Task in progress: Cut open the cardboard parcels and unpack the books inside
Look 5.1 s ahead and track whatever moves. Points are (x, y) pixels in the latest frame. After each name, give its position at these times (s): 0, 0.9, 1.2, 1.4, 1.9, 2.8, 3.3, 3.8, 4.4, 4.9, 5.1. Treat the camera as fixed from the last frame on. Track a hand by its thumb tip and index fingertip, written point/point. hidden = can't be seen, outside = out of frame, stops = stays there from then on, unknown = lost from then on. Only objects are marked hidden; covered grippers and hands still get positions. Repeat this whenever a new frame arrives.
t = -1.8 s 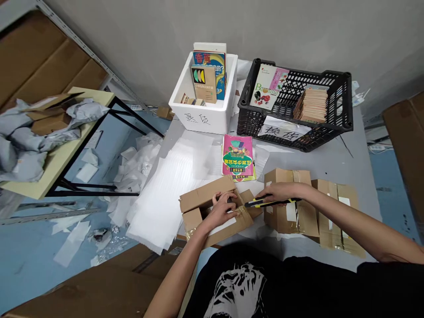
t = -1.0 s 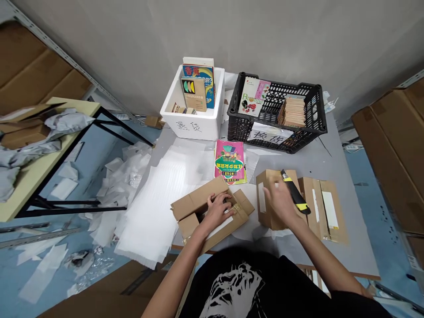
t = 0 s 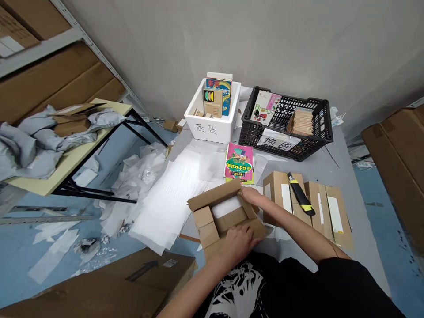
cardboard box with white labels: (227, 219) (223, 217) (233, 218) (229, 208) (151, 192) (177, 189) (184, 186) (186, 187) (185, 194) (193, 193) (193, 196)
left hand: (254, 234)/(249, 232) (202, 228)/(191, 211) (195, 239)/(197, 218) (189, 236)/(182, 214) (127, 211)/(73, 220) (158, 212)/(154, 206) (153, 178)/(159, 178) (134, 188)/(146, 191) (122, 231)/(139, 232) (159, 205)/(156, 207) (148, 205)/(145, 219)
right hand: (240, 194)/(243, 193) (246, 205)/(243, 199) (267, 199)/(260, 199) (270, 194)/(264, 189) (195, 194)/(190, 188) (212, 184)/(211, 181) unknown

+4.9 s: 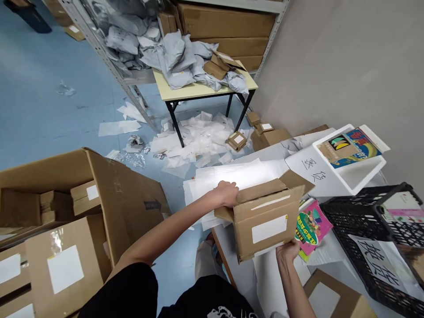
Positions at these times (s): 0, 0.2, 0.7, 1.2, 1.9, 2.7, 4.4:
cardboard box with white labels: (266, 216) (268, 223) (242, 206) (223, 206) (220, 205) (209, 207) (241, 200)
cardboard box with white labels: (335, 298) (335, 298) (335, 298) (335, 298) (335, 298) (335, 298) (330, 310)
left hand: (242, 202)/(236, 199) (242, 197)/(228, 205) (211, 168)/(209, 164) (229, 208)/(229, 196) (203, 217)/(195, 207) (186, 215)/(167, 208) outside/(340, 295)
right hand: (291, 238)/(291, 239) (292, 241)/(291, 240) (280, 222)/(279, 221) (259, 215)/(260, 210) (255, 203)/(260, 201) (251, 217)/(251, 216) outside

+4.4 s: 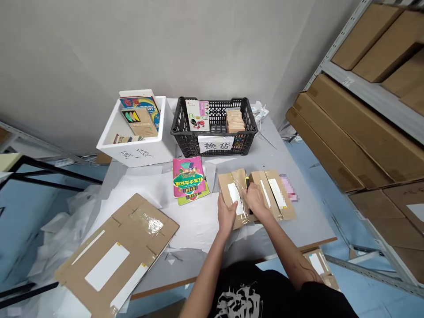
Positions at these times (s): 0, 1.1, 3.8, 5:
cardboard box with white labels: (235, 198) (212, 224) (201, 228) (209, 221)
black and yellow utility knife: (248, 187) (257, 229) (225, 207) (222, 202)
left hand: (235, 202)/(220, 192) (234, 234)/(219, 205) (217, 245)/(200, 223) (211, 213)/(206, 201)
right hand: (246, 189)/(246, 187) (247, 223)/(247, 226) (234, 212)/(223, 208) (230, 215)/(225, 197)

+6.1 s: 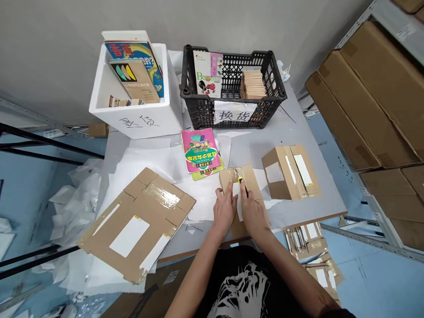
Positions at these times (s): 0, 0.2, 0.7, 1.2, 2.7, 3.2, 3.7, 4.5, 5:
cardboard box with white labels: (242, 201) (244, 201) (243, 201) (243, 201) (256, 197) (240, 201) (237, 211) (228, 197) (230, 199)
black and yellow utility knife: (243, 187) (244, 190) (250, 212) (261, 245) hidden (284, 214) (283, 200) (255, 184) (257, 191)
left hand: (235, 195)/(231, 181) (234, 195)/(230, 180) (234, 195)/(230, 180) (235, 195)/(230, 181) (279, 223)/(283, 204) (246, 230)/(266, 213) (238, 234)/(253, 200) (237, 218)/(221, 189) (237, 221)/(222, 193)
right hand: (249, 201)/(240, 184) (250, 206)/(241, 189) (257, 229)/(248, 208) (275, 267)/(258, 239) unknown

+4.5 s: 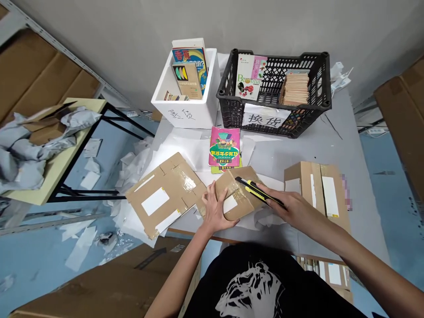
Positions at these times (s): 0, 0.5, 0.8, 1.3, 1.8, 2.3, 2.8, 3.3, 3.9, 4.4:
cardboard box with white labels: (233, 196) (234, 199) (234, 197) (237, 199) (239, 195) (235, 199) (231, 200) (229, 197) (232, 204) (236, 205)
black and yellow utility knife: (260, 193) (259, 200) (262, 207) (268, 215) (321, 188) (320, 192) stops
left hand: (236, 219)/(228, 187) (236, 222)/(227, 191) (236, 221)/(227, 190) (238, 221)/(232, 191) (246, 213)/(240, 186) (240, 200)/(233, 180) (229, 195)/(232, 183) (216, 179)/(217, 177) (215, 191)/(215, 189) (208, 187)/(208, 178)
right hand: (268, 201)/(256, 184) (269, 208)/(255, 193) (276, 219)/(260, 200) (289, 234)/(270, 212) (334, 208)/(324, 184) (277, 199)/(286, 185) (252, 197)/(263, 187) (247, 196)/(264, 185) (244, 194)/(257, 179) (268, 198)/(284, 183)

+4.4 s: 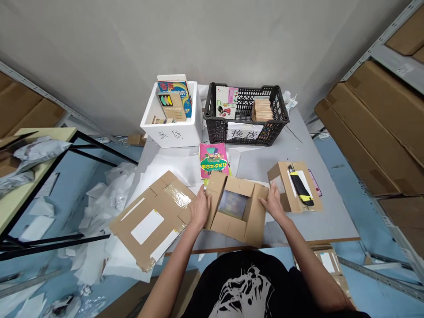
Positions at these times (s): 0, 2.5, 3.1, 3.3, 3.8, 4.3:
cardboard box with white labels: (235, 208) (224, 157) (225, 151) (224, 148) (219, 130) (217, 173)
yellow and purple book: (233, 206) (234, 174) (228, 169) (226, 167) (220, 162) (220, 162)
left hand: (208, 196)/(206, 188) (212, 171)/(220, 164) (212, 169)/(221, 170) (213, 167)/(219, 168) (200, 142)/(205, 134) (192, 187)/(196, 173)
right hand: (261, 196)/(270, 181) (257, 160)/(253, 163) (251, 152)/(248, 147) (250, 150)/(248, 145) (256, 129)/(250, 129) (242, 156)/(235, 155)

